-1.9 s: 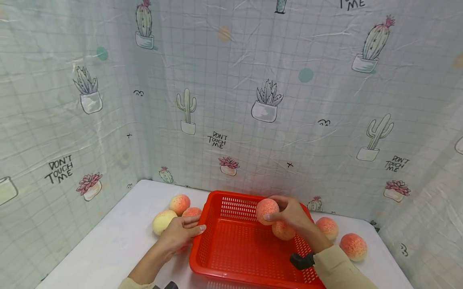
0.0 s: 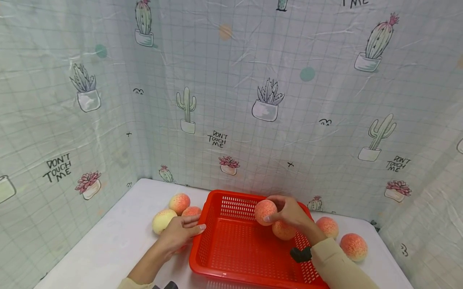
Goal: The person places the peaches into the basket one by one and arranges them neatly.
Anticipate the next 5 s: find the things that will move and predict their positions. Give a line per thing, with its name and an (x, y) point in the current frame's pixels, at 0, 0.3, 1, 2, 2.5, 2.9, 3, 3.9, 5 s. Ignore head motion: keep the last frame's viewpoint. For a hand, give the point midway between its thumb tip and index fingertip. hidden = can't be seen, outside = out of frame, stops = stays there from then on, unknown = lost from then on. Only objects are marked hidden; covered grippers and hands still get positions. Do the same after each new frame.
pink peach: (265, 212) (265, 214) (265, 216) (265, 219) (264, 222) stops
right hand: (262, 211) (262, 213) (262, 216) (261, 218) (260, 222) (259, 223) (260, 223) (277, 209) (344, 221)

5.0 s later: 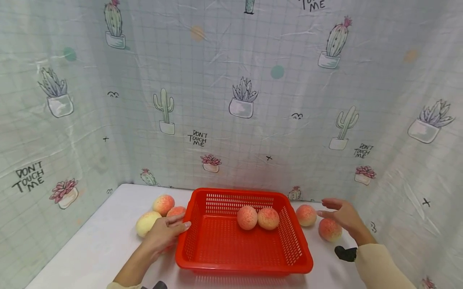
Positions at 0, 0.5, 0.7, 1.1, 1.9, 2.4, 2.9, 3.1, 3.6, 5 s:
pink peach: (330, 230) (330, 229) (330, 229) (331, 229) (334, 227) (335, 223) (332, 218) (329, 217) (322, 214) (290, 208)
right hand: (319, 206) (328, 222) (329, 223) (330, 223) (332, 222) (334, 219) (330, 216) (328, 215) (318, 212) (287, 207)

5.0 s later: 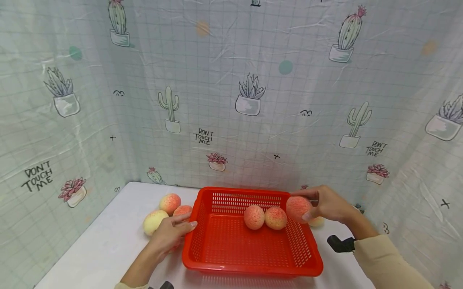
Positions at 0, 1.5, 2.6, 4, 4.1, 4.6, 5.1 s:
pink peach: (299, 210) (268, 204) (251, 204) (239, 205) stops
right hand: (295, 208) (264, 205) (247, 204) (235, 203) stops

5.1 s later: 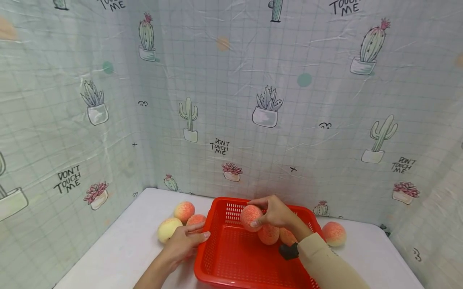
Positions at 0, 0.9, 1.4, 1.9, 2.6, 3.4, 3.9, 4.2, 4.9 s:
pink peach: (252, 218) (251, 220) (250, 222) (250, 222) (249, 223) (248, 226) stops
right hand: (247, 216) (245, 218) (244, 220) (244, 221) (243, 221) (242, 224) (240, 225) (240, 227) (240, 229)

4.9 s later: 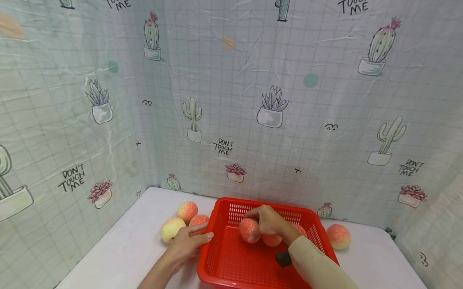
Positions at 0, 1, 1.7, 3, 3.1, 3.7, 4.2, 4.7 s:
right hand: (244, 230) (246, 229) (279, 212) (339, 228) stops

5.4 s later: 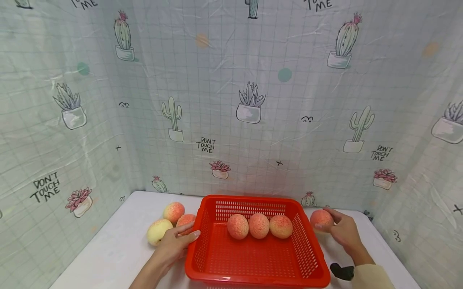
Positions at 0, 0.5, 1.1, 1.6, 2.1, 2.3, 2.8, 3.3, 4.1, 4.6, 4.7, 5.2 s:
pink peach: (321, 221) (325, 217) (319, 211) (312, 208) (301, 207) (297, 206) (290, 205) (281, 204) (270, 201) (263, 201) (261, 201) (255, 201)
right hand: (319, 216) (322, 212) (317, 209) (308, 206) (298, 204) (294, 203) (286, 203) (278, 202) (266, 199) (260, 200) (258, 200) (253, 200)

